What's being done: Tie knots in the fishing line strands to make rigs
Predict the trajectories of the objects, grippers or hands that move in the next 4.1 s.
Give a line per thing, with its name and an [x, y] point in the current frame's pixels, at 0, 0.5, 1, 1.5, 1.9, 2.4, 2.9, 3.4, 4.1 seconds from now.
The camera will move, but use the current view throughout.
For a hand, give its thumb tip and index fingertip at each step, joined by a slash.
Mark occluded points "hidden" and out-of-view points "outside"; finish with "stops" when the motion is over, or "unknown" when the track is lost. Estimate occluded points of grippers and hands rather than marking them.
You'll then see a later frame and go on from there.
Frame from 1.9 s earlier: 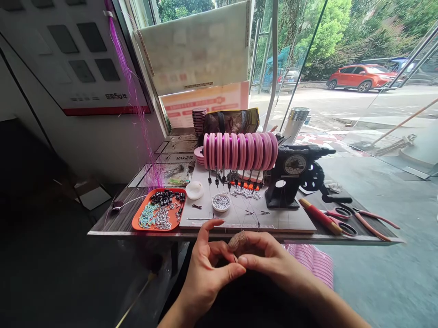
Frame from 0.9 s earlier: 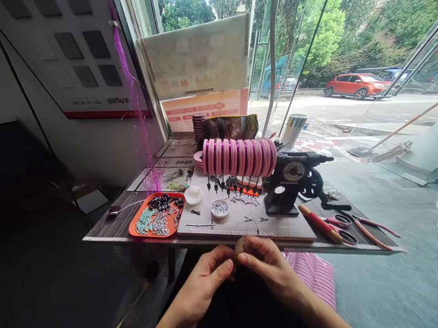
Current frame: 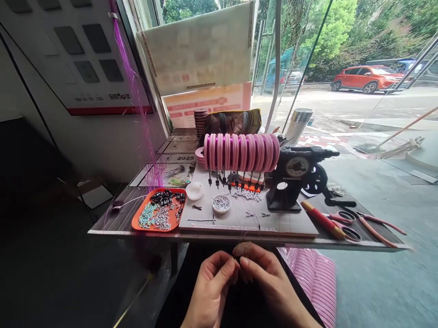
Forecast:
thin fishing line with small metal swivel: [238, 258] [238, 258] [238, 267] [241, 268] [242, 268] [241, 270] [240, 271] [240, 271] [246, 266]
left hand: [237, 258]/[237, 267] [239, 263]/[241, 268] [240, 270]/[242, 279] [242, 272]/[247, 285] [243, 274]/[250, 286] [242, 272]/[245, 282] [240, 275]/[240, 277] [242, 278]/[242, 284] [252, 272]/[250, 274]
right hand: [240, 259]/[234, 257] [238, 255]/[243, 270] [237, 265]/[242, 279] [240, 264]/[243, 272] [241, 265]/[243, 273] [239, 265]/[244, 276] [243, 265]/[244, 275] [237, 267]/[242, 278] [281, 293]/[274, 290]

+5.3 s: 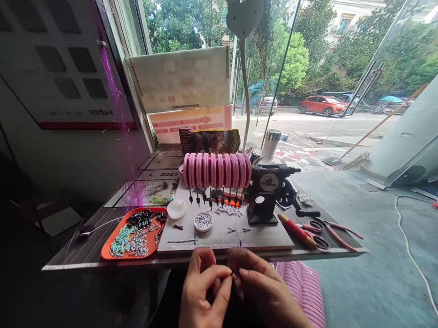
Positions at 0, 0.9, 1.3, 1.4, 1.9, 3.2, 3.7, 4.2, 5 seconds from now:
thin fishing line with small metal swivel: [233, 272] [231, 275] [218, 260] [217, 259] [223, 259] [243, 282] [234, 274] [238, 279] [233, 261]
left hand: [233, 273]/[236, 280] [235, 276]/[235, 287] [219, 262]/[220, 273] [216, 261]/[221, 270] [221, 257]/[224, 269] [241, 285]/[238, 284] [232, 277]/[230, 277] [246, 290]/[242, 300] [235, 264]/[240, 272]
right hand: [239, 275]/[230, 257] [239, 288]/[231, 295] [212, 252]/[221, 268] [214, 248]/[224, 266] [218, 239]/[220, 250] [251, 303]/[245, 308] [233, 310]/[236, 307] [227, 308]/[252, 313] [235, 251]/[232, 256]

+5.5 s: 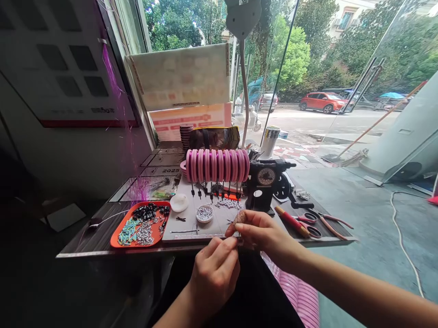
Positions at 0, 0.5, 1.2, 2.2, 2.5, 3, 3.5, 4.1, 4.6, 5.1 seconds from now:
thin fishing line with small metal swivel: [237, 237] [235, 256] [230, 243] [226, 253] [227, 241] [232, 258] [225, 257] [234, 260] [234, 259] [229, 243]
left hand: [234, 254]/[246, 256] [235, 261]/[233, 261] [226, 255]/[237, 253] [232, 253]/[238, 257] [230, 261]/[243, 257] [230, 264]/[228, 260] [235, 260]/[229, 266] [234, 261]/[236, 268] [237, 267]/[234, 269] [232, 262]/[238, 266]
right hand: [233, 226]/[237, 234] [238, 276]/[236, 278] [226, 230]/[227, 237] [227, 253]/[232, 261] [222, 235]/[230, 242] [233, 277]/[234, 282] [228, 269]/[232, 282] [233, 259]/[235, 257] [232, 282]/[233, 294] [227, 245]/[227, 245]

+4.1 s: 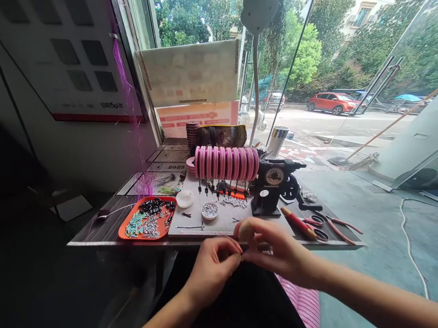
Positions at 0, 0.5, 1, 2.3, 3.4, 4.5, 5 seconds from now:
thin fishing line with small metal swivel: [242, 255] [241, 254] [236, 238] [238, 255] [232, 242] [236, 257] [238, 258]
left hand: [241, 257]/[243, 263] [243, 262]/[240, 264] [239, 257]/[245, 261] [241, 262]/[237, 261] [230, 252]/[241, 247] [237, 261]/[234, 259] [239, 259]/[237, 262]
right hand: [242, 254]/[243, 252] [239, 276]/[240, 289] [236, 240]/[235, 240] [239, 280]/[239, 289] [231, 236]/[237, 243] [239, 279]/[230, 282] [251, 260]/[244, 261]

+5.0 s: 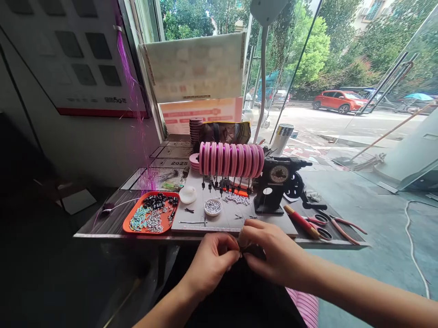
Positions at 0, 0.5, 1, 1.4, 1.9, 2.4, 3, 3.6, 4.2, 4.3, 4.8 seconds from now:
thin fishing line with small metal swivel: [241, 253] [240, 253] [240, 254] [239, 247] [235, 240] [238, 239] [238, 252] [237, 239] [239, 253] [239, 253] [232, 241]
left hand: [242, 254]/[239, 257] [240, 255]/[245, 266] [239, 259]/[239, 261] [242, 246]/[240, 254] [235, 246]/[239, 253] [240, 255]/[245, 262] [240, 255]/[236, 254] [238, 255]/[249, 255] [238, 257]/[236, 255] [239, 257]/[236, 256] [231, 250]/[243, 249]
right hand: [253, 256]/[246, 256] [248, 252]/[244, 257] [247, 272]/[252, 285] [242, 242]/[242, 248] [238, 231]/[241, 237] [240, 242]/[245, 244] [240, 270]/[237, 281] [232, 231]/[242, 240] [239, 271]/[240, 277] [238, 277]/[234, 280] [231, 233]/[236, 241]

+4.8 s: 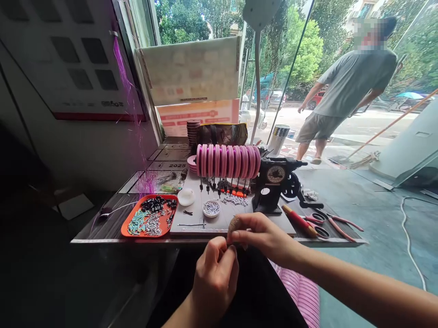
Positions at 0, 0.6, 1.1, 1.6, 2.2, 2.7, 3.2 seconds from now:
thin fishing line with small metal swivel: [231, 243] [246, 260] [255, 263] [256, 266] [266, 267] stops
left hand: [230, 252]/[242, 250] [247, 263]/[244, 261] [252, 269]/[250, 263] [255, 265]/[254, 267] [264, 276]/[265, 276] [266, 271]/[265, 276] [265, 270]/[263, 275]
right hand: [229, 235]/[235, 243] [263, 255]/[256, 261] [265, 282]/[251, 281] [261, 272]/[266, 281] [279, 258]/[279, 268] [286, 264]/[272, 262] [278, 271]/[264, 270]

